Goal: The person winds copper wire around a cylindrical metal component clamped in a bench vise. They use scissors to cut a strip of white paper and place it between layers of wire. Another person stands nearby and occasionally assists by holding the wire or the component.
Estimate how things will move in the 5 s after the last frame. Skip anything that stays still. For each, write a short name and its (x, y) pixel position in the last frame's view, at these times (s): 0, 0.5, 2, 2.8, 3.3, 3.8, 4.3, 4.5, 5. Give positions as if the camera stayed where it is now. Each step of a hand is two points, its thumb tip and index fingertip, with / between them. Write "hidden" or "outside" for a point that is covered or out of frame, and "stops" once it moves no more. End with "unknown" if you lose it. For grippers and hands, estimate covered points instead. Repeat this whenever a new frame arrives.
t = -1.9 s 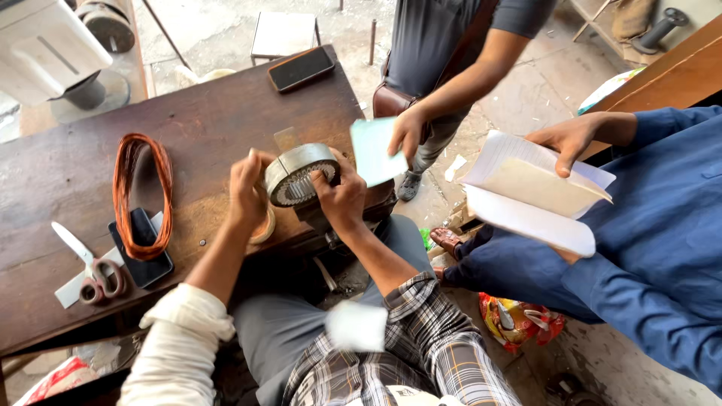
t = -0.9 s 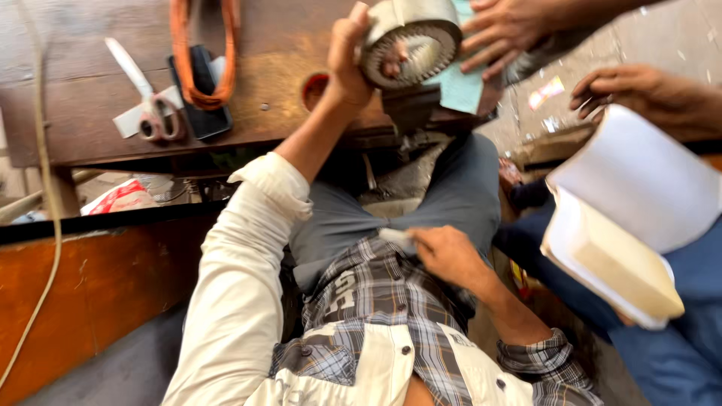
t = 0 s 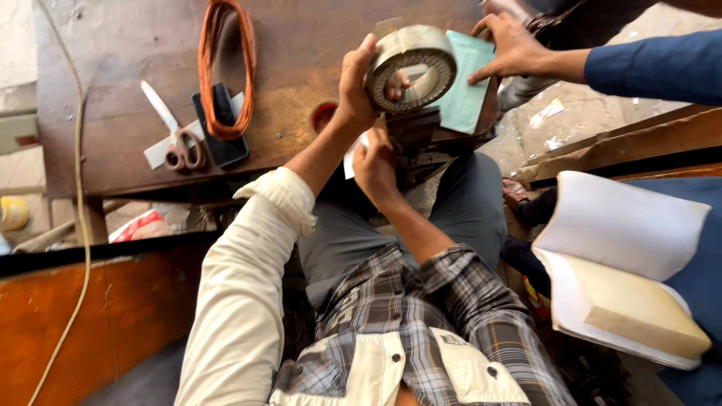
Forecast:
slotted metal stator ring: (410, 70) (403, 65) (411, 79) (382, 87) (379, 76) (393, 67) (380, 75) (391, 83) (391, 107)
small bench vise: (413, 129) (413, 129) (423, 127) (413, 129) (420, 118) (412, 126) (386, 128) (401, 124) (427, 122)
left hand: (365, 44)/(393, 78) (354, 37)/(391, 64) (343, 70)/(391, 85) (335, 55)/(376, 60) (321, 57)/(365, 69) (327, 72)/(364, 67) (325, 62)/(363, 66) (346, 80)/(354, 63) (327, 100)/(378, 92)
right hand: (362, 146)/(367, 120) (403, 175)/(407, 159) (467, 163)/(453, 132) (404, 167)/(414, 155) (406, 149)/(417, 145) (453, 136)/(450, 130) (406, 141)/(415, 119) (413, 143)/(421, 127) (443, 148)/(444, 141)

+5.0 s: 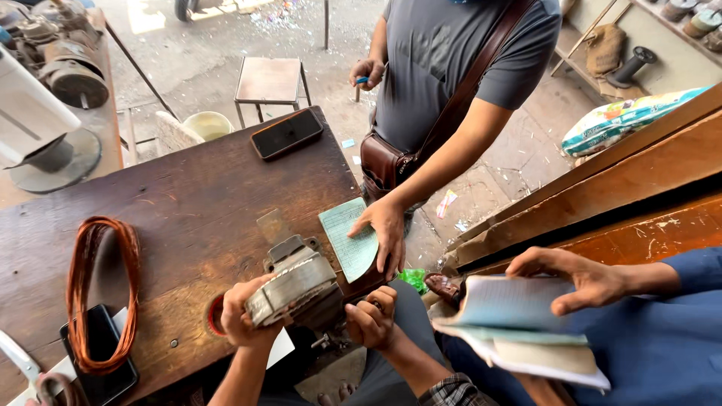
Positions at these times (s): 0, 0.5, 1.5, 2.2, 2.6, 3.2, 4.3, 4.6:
slotted metal stator ring: (291, 290) (288, 280) (284, 276) (288, 273) (297, 273) (288, 276) (241, 319) (241, 319)
short white paper strip: (280, 346) (280, 346) (280, 346) (280, 346) (280, 346) (280, 346) (261, 329) (240, 343)
small bench vise: (320, 312) (317, 309) (311, 306) (315, 306) (322, 309) (320, 299) (315, 295) (317, 287)
left hand: (223, 306)/(278, 276) (223, 288)/(273, 286) (229, 274)/(272, 281) (228, 272)/(273, 275) (156, 219)/(181, 224) (246, 288)/(271, 268) (257, 340)/(268, 339) (235, 350)/(248, 347)
right hand: (352, 309)/(350, 306) (350, 308)/(348, 304) (318, 346)/(324, 307) (318, 340)/(326, 313) (325, 342)/(337, 317) (301, 335)/(335, 289) (305, 307)/(331, 279) (308, 303)/(340, 275)

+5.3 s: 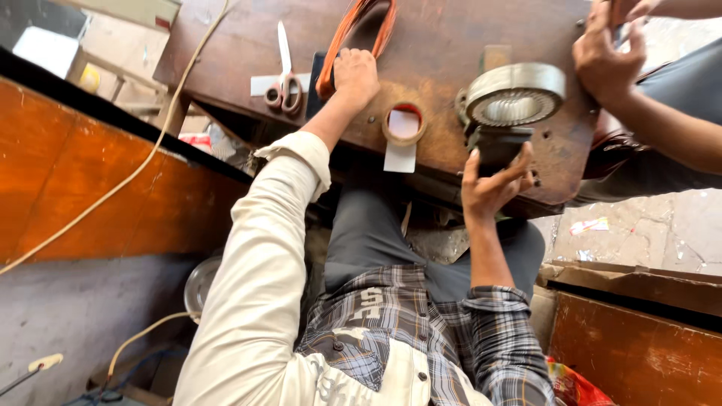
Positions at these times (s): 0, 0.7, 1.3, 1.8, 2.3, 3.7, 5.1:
copper wire coil bundle: (357, 43) (255, 46) (315, 156) (335, 170) (340, 165) (313, 167) (356, 210)
small bench vise: (500, 148) (476, 141) stops
left hand: (369, 71)/(366, 60) (278, 59)/(279, 50) (344, 211)/(343, 186) (349, 207)/(350, 186) (355, 221)/(352, 193) (322, 214)/(320, 189) (330, 246)/(344, 232)
right hand: (478, 152)/(527, 139) (448, 170)/(490, 157) (343, 206)/(344, 199) (443, 202)/(438, 198) (354, 216)/(357, 207) (383, 254)/(383, 250) (474, 252)/(494, 235)

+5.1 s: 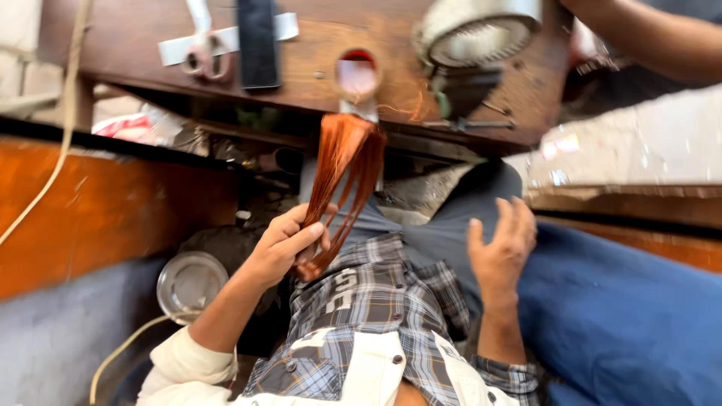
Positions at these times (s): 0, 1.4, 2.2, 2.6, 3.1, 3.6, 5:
slotted metal stator ring: (482, 32) (532, 22) (486, 35) stops
copper wire coil bundle: (342, 186) (679, 244) (603, 38) (567, 45) (553, 55) (598, 65) (598, 65)
thin copper wire coil: hidden hidden hidden hidden hidden (670, 30) outside
small bench vise: (468, 88) (521, 84) (482, 91) (471, 92) (476, 99) stops
left hand: (317, 226)/(332, 209) (506, 95)/(512, 22) (463, 100)/(476, 35) (459, 96)/(476, 36) (461, 104)/(476, 44) (458, 94)/(469, 29) (531, 212)/(563, 199)
right hand: (475, 221)/(496, 201) (610, 269)/(587, 258) (550, 66)/(549, 72) (523, 64)/(532, 62) (553, 50)/(548, 51) (700, 36)/(682, 32) outside/(709, 320)

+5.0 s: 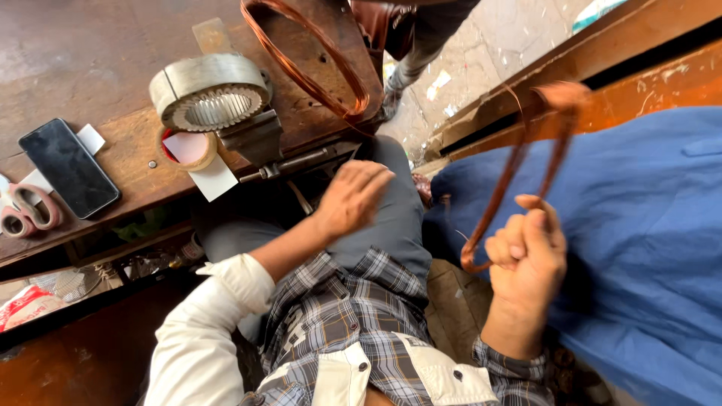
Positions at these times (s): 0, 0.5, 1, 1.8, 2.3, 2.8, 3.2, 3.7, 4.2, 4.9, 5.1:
slotted metal stator ring: (211, 94) (211, 94) (211, 94) (211, 94) (211, 94) (211, 94) (211, 94) (211, 94) (233, 105) (263, 125) (266, 117)
thin copper wire coil: (525, 178) (446, 200) (383, 215) (362, 157) (341, 163) (336, 154) (345, 158) (351, 220) (351, 198) (357, 171) (365, 157)
small bench vise: (253, 140) (253, 140) (253, 140) (253, 140) (253, 140) (253, 140) (253, 140) (253, 140) (263, 152) (280, 150) (278, 132)
left hand: (378, 193)/(389, 170) (416, 277)/(409, 238) (311, 244)/(324, 253) (270, 183)/(287, 197) (248, 184)/(267, 199) (253, 182)/(274, 196) (273, 178)/(289, 193) (282, 212)/(298, 226) (248, 174)/(224, 86) (212, 143)/(206, 109) (234, 137)/(246, 127)
right hand: (543, 215)/(524, 202) (443, 207)/(436, 192) (454, 169)/(415, 155) (394, 272)/(382, 266) (464, 185)/(467, 184) (335, 271)/(324, 266) (345, 266)/(359, 231) (302, 242)/(312, 222) (317, 215)/(339, 187) (284, 145)/(297, 124) (281, 132)/(290, 108)

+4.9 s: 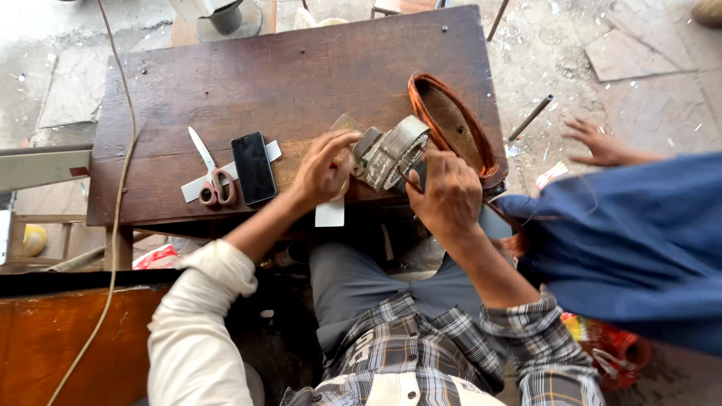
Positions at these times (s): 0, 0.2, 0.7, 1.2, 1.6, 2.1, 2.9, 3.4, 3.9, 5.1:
slotted metal stator ring: (397, 152) (398, 146) (389, 140) (389, 144) (389, 143) (386, 147) (386, 146) (384, 144) (381, 142) (377, 147)
thin copper wire coil: (468, 209) (477, 198) (438, 168) (431, 164) (434, 164) (434, 170) (432, 167) (427, 164) (436, 166) (434, 177)
small bench vise: (411, 175) (413, 160) stops
left hand: (352, 157)/(359, 131) (367, 156)/(380, 151) (367, 146)/(374, 131) (367, 154)/(376, 146) (367, 155)/(378, 145) (372, 158)/(376, 143) (371, 161)/(384, 143) (356, 153)/(373, 147) (362, 154)/(371, 145) (360, 139)/(368, 123)
right hand: (410, 172)/(428, 157) (410, 161)/(425, 144) (401, 176)/(405, 170) (396, 174)/(401, 166) (397, 174)/(402, 168) (396, 173)/(401, 167) (392, 172)/(397, 168) (395, 174)/(399, 172) (395, 176)/(401, 175) (405, 162)/(408, 147)

